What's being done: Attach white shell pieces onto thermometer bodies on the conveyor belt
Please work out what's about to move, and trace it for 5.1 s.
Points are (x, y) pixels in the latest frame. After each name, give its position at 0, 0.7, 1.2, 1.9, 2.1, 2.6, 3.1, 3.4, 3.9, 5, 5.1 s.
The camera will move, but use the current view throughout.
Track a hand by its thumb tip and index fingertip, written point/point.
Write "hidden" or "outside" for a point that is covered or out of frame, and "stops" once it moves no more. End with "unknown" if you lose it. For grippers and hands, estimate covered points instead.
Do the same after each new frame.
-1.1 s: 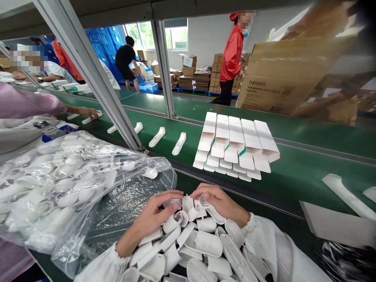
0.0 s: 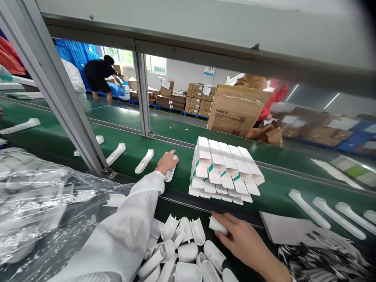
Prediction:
white thermometer body: (171, 168) (175, 174) (278, 214) stops
white thermometer body: (144, 161) (144, 161) (150, 166) (158, 173) (162, 174) (172, 175) (239, 206) stops
white thermometer body: (116, 154) (116, 154) (116, 154) (116, 154) (116, 154) (116, 154) (142, 168) (154, 174) (162, 175) (228, 196) (228, 196)
white thermometer body: (95, 143) (95, 143) (95, 143) (95, 143) (95, 143) (95, 143) (95, 143) (95, 143) (95, 143) (156, 171) (158, 171)
white shell piece: (219, 226) (184, 180) hidden hidden hidden hidden hidden hidden hidden hidden hidden
white shell piece: hidden hidden (201, 233) (186, 179) (187, 176) (189, 180) hidden hidden hidden hidden hidden
white shell piece: hidden hidden (182, 212) (182, 212) (182, 212) (182, 212) (181, 214) (187, 184) (182, 181) hidden hidden
white shell piece: hidden hidden (167, 212) (167, 212) (167, 212) (167, 212) (167, 212) (167, 212) (167, 212) (170, 174) (170, 175)
left hand: (177, 157)/(174, 152) (182, 160)/(179, 159) (174, 155)/(172, 152) (179, 159)/(176, 159) (181, 160)/(177, 160) (187, 161)/(182, 161) (170, 152)/(168, 150) (172, 158)/(171, 157) (178, 160)/(175, 159) (164, 158)/(161, 156) (165, 158)/(163, 156)
right hand: (220, 228)/(210, 212) (184, 186)/(183, 178) (199, 219)/(207, 231) (182, 176)/(184, 172) (182, 177)/(185, 170) (190, 185)/(190, 174) (180, 212)/(179, 213) (192, 182)/(180, 177) (182, 186)/(177, 178) (172, 178)/(167, 170) (172, 181)/(166, 173)

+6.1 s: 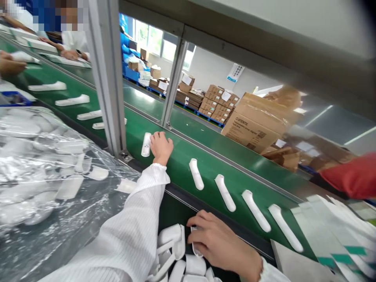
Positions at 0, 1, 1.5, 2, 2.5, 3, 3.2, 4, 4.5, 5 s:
white thermometer body: (147, 144) (172, 162) (180, 166) (246, 200) stops
white thermometer body: hidden (128, 131) (128, 131) (128, 139) (183, 161) (187, 169) (190, 170) (203, 175) (220, 183) (220, 183)
white thermometer body: hidden (127, 124) (127, 124) (127, 124) (127, 124) (127, 124) (127, 124) (127, 124) (127, 124) (171, 156)
white shell piece: (196, 240) (181, 165) (182, 172) hidden hidden hidden hidden hidden hidden hidden
white shell piece: hidden hidden hidden (208, 238) (213, 209) (196, 167) (191, 176) (200, 179) hidden hidden
left hand: (169, 139)/(165, 134) (173, 150)/(170, 148) (182, 150)/(178, 153) (150, 135)/(145, 130) (183, 148)/(177, 147) (185, 156)/(180, 156) (188, 157)/(182, 156) (198, 161)/(191, 161) (197, 148)/(190, 149) (172, 143)/(163, 142)
right hand: (197, 241)/(189, 251) (183, 169)/(179, 163) (184, 177)/(181, 166) (208, 239)/(206, 224) (216, 216)/(209, 196) (203, 167)/(197, 158) (195, 182)/(188, 172) (201, 187)/(199, 177) (222, 187)/(220, 176) (257, 278)/(241, 273)

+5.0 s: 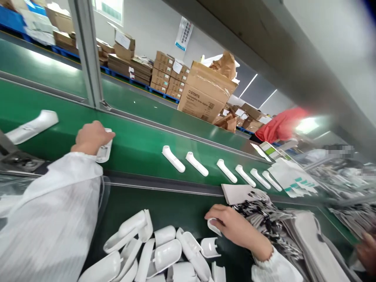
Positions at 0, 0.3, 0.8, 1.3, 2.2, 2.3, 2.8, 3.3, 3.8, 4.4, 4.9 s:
white thermometer body: (105, 147) (104, 151) (117, 156) (134, 159) (155, 162) stops
white thermometer body: (32, 127) (32, 127) (32, 127) (32, 127) (91, 152) (92, 153) (106, 155) (109, 159) (130, 159) (166, 162) (166, 162)
white thermometer body: hidden hidden outside outside outside outside outside outside outside outside (117, 153)
white shell piece: (214, 226) (189, 195) (137, 162) (145, 163) hidden hidden hidden hidden hidden hidden hidden
white shell piece: hidden hidden hidden hidden (136, 234) (145, 212) (132, 151) (139, 163) (152, 161) hidden hidden
left hand: (115, 131)/(100, 132) (122, 139)/(116, 138) (130, 142)/(125, 142) (139, 144)/(134, 144) (114, 138)/(112, 135) (115, 137)/(113, 137) (126, 138)/(121, 138) (137, 140)/(132, 140) (147, 143)/(141, 144) (150, 139)/(147, 130) (123, 138)/(119, 139)
right hand: (214, 219)/(204, 222) (195, 187)/(182, 188) (139, 169)/(130, 163) (147, 169)/(142, 160) (143, 240)/(123, 242) (142, 226)/(128, 215) (140, 154)/(130, 146) (143, 170)/(136, 159) (153, 165)/(153, 156) (154, 188)/(142, 184) (159, 183)/(139, 174)

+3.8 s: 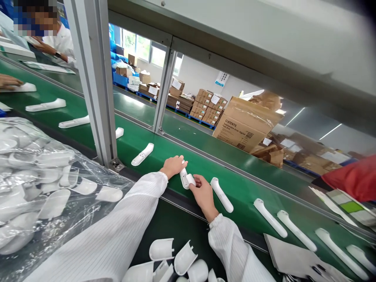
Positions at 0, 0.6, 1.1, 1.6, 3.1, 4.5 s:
white thermometer body: (184, 175) (214, 185) stops
white thermometer body: (142, 154) (142, 154) (168, 168) (178, 170) (279, 219) (279, 219)
white thermometer body: (119, 133) (119, 133) (119, 133) (119, 133) (176, 170) (241, 201)
white thermometer body: hidden hidden (88, 132) (88, 132) (88, 132) (169, 165)
white shell piece: hidden hidden (189, 202) (176, 176) hidden hidden
white shell piece: hidden hidden (161, 248) (161, 248) (172, 175) hidden
left hand: (187, 162)/(182, 162) (191, 160)/(189, 151) (170, 155)/(167, 155) (177, 159)/(173, 159) (171, 158)/(167, 157) (170, 154)/(165, 155)
right hand: (191, 184)/(191, 176) (191, 207)/(182, 200) (196, 203)/(181, 189) (178, 178)/(172, 170) (173, 181)/(166, 177) (128, 279)/(126, 272)

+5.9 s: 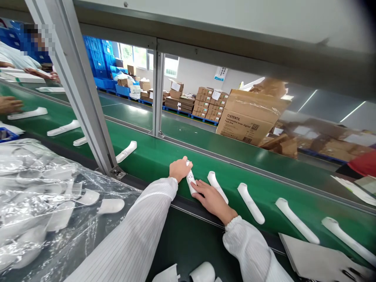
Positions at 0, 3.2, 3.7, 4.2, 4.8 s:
white thermometer body: (190, 179) (350, 228) stops
white thermometer body: hidden hidden hidden (160, 163) (221, 183)
white shell piece: hidden hidden (241, 264) (232, 240) (212, 189)

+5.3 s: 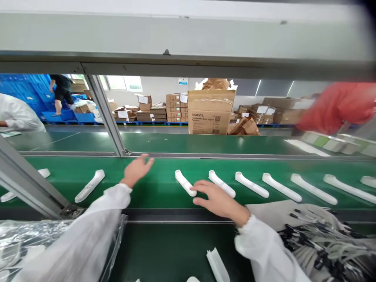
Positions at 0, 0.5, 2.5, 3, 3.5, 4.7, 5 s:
white thermometer body: (90, 186) (121, 179) (173, 180) stops
white thermometer body: (41, 174) (41, 174) hidden (146, 180) (151, 187) (173, 184) (173, 184)
white thermometer body: hidden hidden hidden (61, 176) (61, 176) (136, 186) (145, 191)
white shell piece: hidden hidden hidden (206, 214) (160, 193) hidden hidden
left hand: (154, 160)/(149, 157) (122, 167)/(117, 169) unknown
right hand: (193, 200)/(188, 192) (230, 270)/(232, 280) outside (209, 209)/(204, 206) (161, 199)/(157, 190) (164, 195)/(157, 192) (163, 198)/(159, 195)

